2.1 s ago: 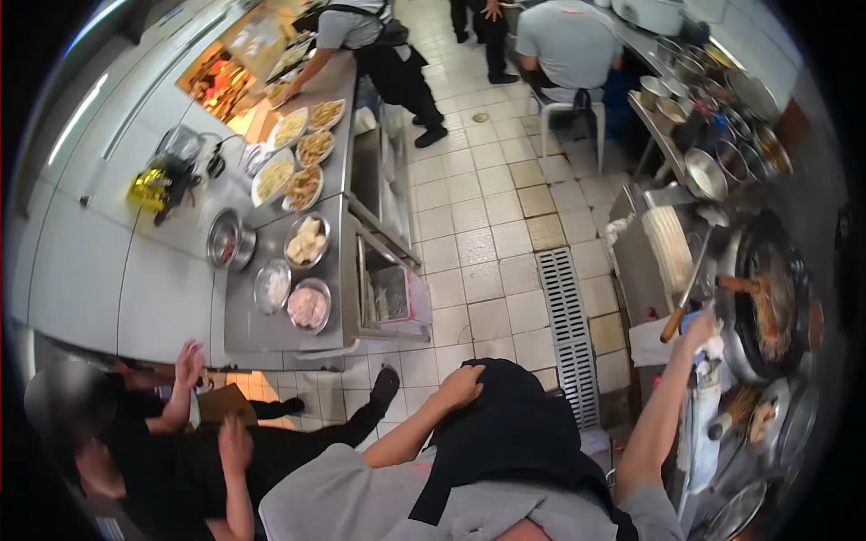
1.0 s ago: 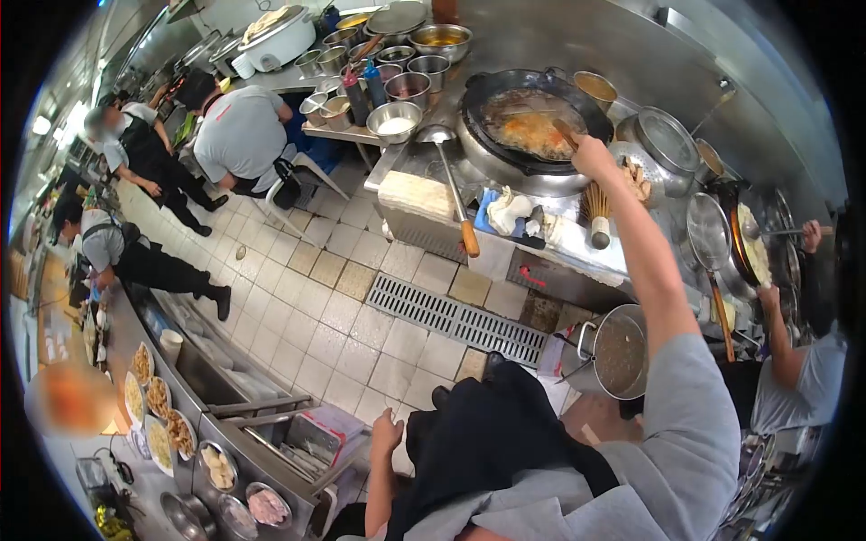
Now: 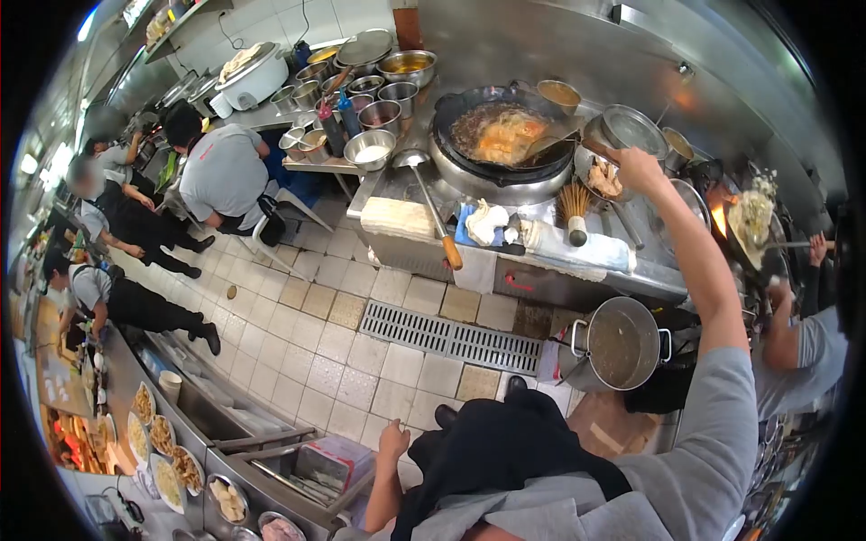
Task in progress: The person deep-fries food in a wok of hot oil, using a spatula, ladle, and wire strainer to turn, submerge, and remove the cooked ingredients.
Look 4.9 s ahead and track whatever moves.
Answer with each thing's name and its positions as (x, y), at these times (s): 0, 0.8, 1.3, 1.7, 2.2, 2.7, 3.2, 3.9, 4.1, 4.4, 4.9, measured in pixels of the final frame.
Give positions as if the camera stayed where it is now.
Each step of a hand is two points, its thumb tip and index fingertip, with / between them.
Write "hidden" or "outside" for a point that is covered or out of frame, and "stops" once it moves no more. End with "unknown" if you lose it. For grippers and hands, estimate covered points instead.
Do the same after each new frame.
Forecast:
wire strainer with wooden handle: (552, 139) (531, 113) (547, 102) (558, 118) (527, 143) (572, 113) (573, 114) (576, 116) (566, 109) (561, 115) (563, 103)
left hand: (407, 431)/(397, 420) (431, 429)/(420, 420) (433, 425)/(421, 413) (448, 406)/(440, 393) (459, 402)/(451, 390) (440, 455)/(437, 454) (435, 460)/(426, 452) (436, 460)/(427, 454) (435, 461)/(426, 457) (432, 464)/(425, 459) (425, 469)/(419, 465)
right hand: (629, 168)/(612, 151) (557, 171)/(556, 173) (573, 150)/(572, 152) (601, 174)/(597, 176) (600, 208)/(590, 194) (598, 172)/(596, 173) (576, 161)/(583, 164) (581, 173)/(586, 174) (582, 173)/(587, 172) (579, 173)/(585, 173) (579, 180)/(584, 178)

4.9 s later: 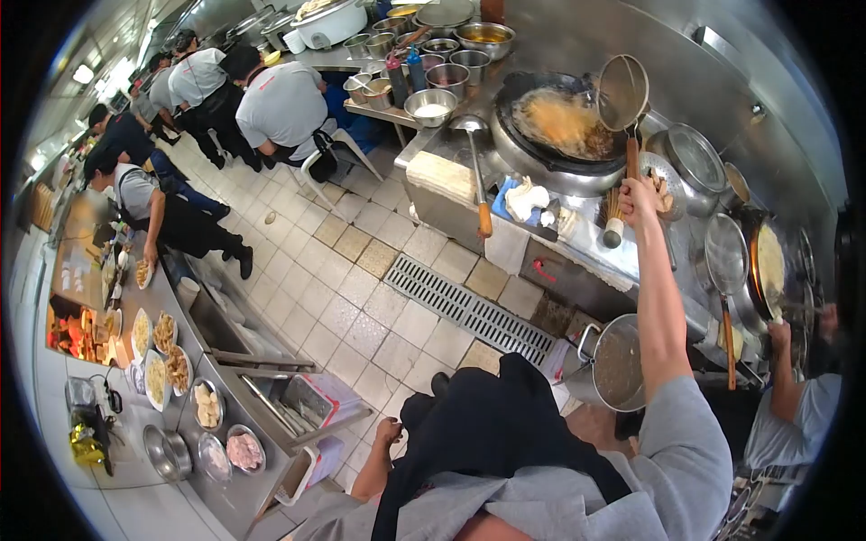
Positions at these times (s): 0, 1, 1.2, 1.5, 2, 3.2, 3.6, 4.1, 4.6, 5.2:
wire strainer with wooden handle: (624, 100) (613, 115) (601, 118) (585, 118) (570, 137) (548, 135) (574, 100) (591, 108) (586, 124) (603, 109)
large golden battered piece of food: (558, 119) (558, 119) (558, 119) (558, 119) (558, 119) (537, 126) (541, 120) (541, 120) (541, 114) (548, 120)
right hand: (625, 179)/(630, 179) (650, 210)/(653, 189) (647, 210)/(647, 187) (613, 195)/(611, 185) (583, 186)/(579, 173) (601, 200)/(604, 171) (609, 157)/(616, 145) (640, 153)/(639, 150) (660, 175)/(654, 149) (638, 172)/(642, 151)

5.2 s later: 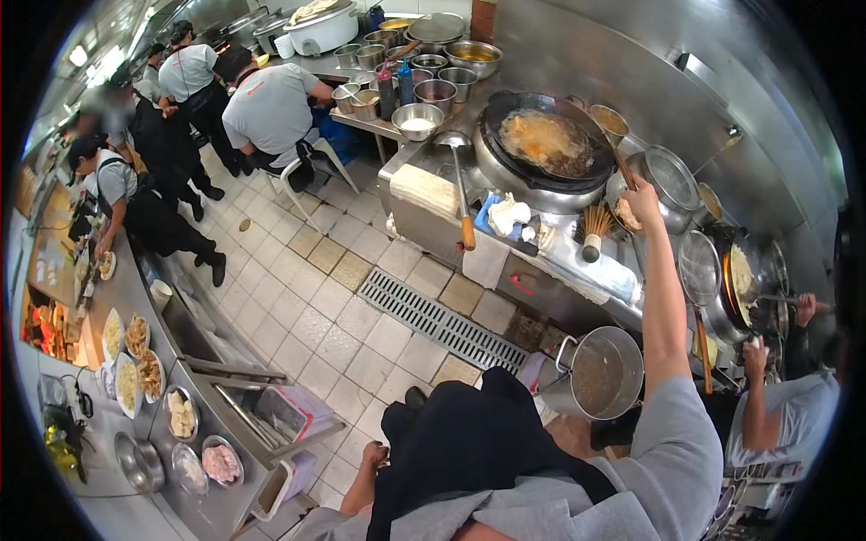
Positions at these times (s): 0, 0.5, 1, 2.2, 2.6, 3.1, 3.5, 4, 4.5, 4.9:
wire strainer with wooden handle: (593, 131) (573, 142) (597, 146) (593, 130) (557, 142) (550, 147) (553, 150) (550, 164) stops
left hand: (386, 449)/(382, 442) (380, 432)/(374, 426) (385, 447)/(382, 438) (385, 436)/(380, 431) (384, 444)/(379, 440) (364, 467)/(362, 463) (354, 442)/(351, 435) (384, 472)/(378, 468) (423, 502)/(414, 501) (395, 508)/(387, 505)
right hand: (622, 191)/(626, 172) (601, 180)/(604, 172) (665, 197)/(656, 174) (625, 203)/(629, 185) (567, 196)/(576, 176) (558, 204)/(564, 183) (567, 208)/(572, 188) (547, 214)/(564, 194) (469, 392)/(467, 378) (511, 378)/(514, 374)

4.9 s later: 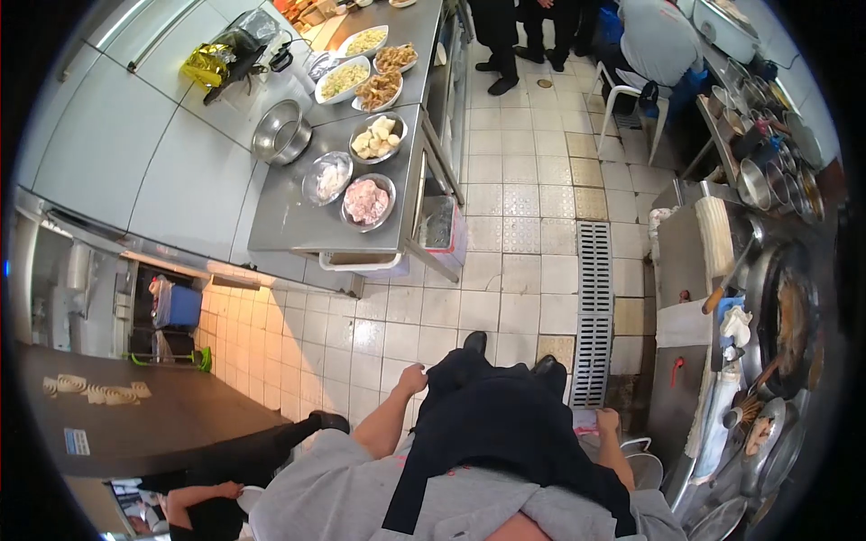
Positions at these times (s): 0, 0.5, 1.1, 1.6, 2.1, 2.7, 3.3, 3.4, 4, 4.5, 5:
wire strainer with wooden handle: (783, 352) (783, 352) (783, 352) (807, 344) hidden hidden hidden hidden (818, 346) (813, 339) (807, 332)
small steel bowl: (377, 138) (374, 140) (414, 132) (658, 211) (832, 319) (833, 336) (715, 289) (666, 285) (563, 260) (546, 261) (546, 257)
pale food chunks: (376, 138) (373, 139) (413, 133) (662, 211) (826, 325) hidden (824, 356) (818, 353) hidden hidden hidden
left hand: (425, 377)/(422, 367) (384, 139)/(393, 139) (414, 153)/(417, 156) (640, 229)/(638, 224) (818, 320)/(819, 314) (824, 336)/(821, 330) (728, 317)/(725, 312) (684, 317)/(682, 313) (573, 296)/(568, 303) (552, 299)/(549, 303) (555, 295)/(552, 300)
right hand: (596, 411)/(600, 411) (551, 422)/(564, 422) (676, 444)/(684, 447) (766, 385)/(780, 386) (782, 427)/(784, 417) (779, 444)/(780, 440) (807, 411)/(807, 408) (813, 410)/(815, 404) (792, 401)/(800, 391) (784, 394)/(791, 387) (773, 427)/(787, 416)

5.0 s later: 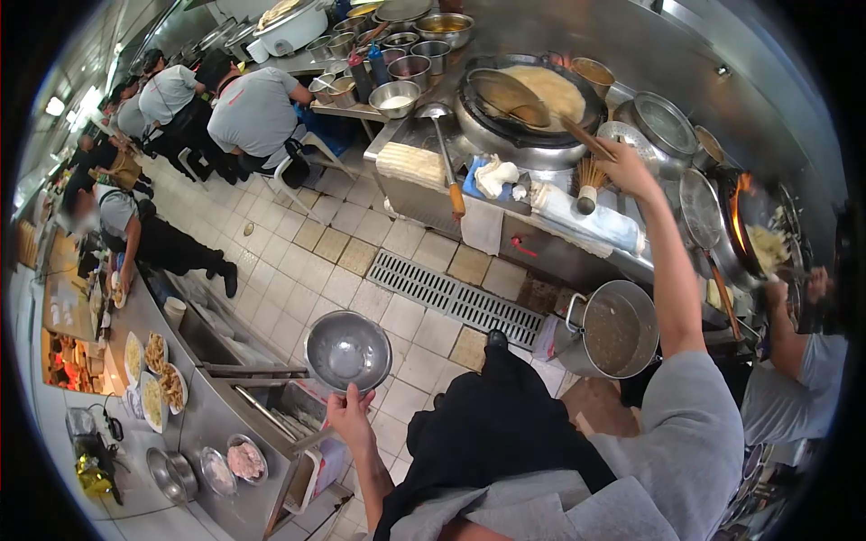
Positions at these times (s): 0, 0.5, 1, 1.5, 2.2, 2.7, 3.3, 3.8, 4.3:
wire strainer with wooden handle: (516, 101) (545, 90) (537, 106) (544, 109) stops
small steel bowl: (348, 352) (349, 365) (365, 379) (280, 391) (166, 478) stops
left hand: (350, 385)/(354, 389) (347, 394)/(349, 396) (353, 403)/(358, 408) (265, 444)/(270, 449) (308, 452)/(308, 446) (304, 451)/(296, 445) (198, 502)/(200, 497) (189, 496)/(197, 497) (182, 489)/(186, 488)
right hand: (600, 165)/(598, 142) (565, 146)/(567, 122) (541, 163)/(556, 141) (537, 374)/(538, 364) (507, 361)/(512, 351) (535, 361)/(541, 358) (506, 350)/(511, 347) (492, 406)/(499, 402) (490, 415)/(497, 411)

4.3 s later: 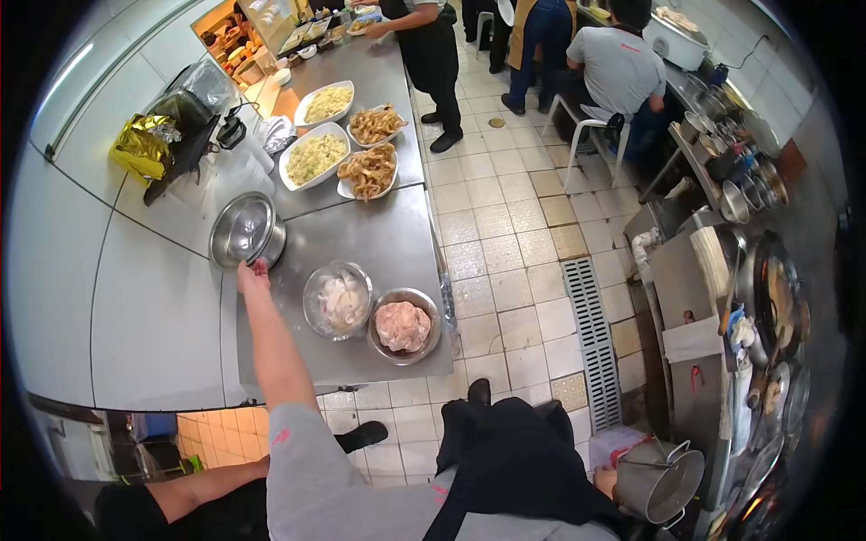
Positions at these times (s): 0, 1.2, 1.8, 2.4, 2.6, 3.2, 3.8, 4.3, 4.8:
small steel bowl: (242, 230) (271, 285) hidden hidden hidden hidden hidden hidden hidden
left hand: (245, 259)/(250, 262) (276, 278)/(267, 285) (466, 301)/(454, 295) (538, 433)/(536, 419) (537, 441)/(535, 428) (557, 431)/(558, 419) stops
right hand: (598, 469)/(600, 470) (567, 484)/(570, 487) (595, 476)/(597, 477) (580, 513)/(574, 517) stops

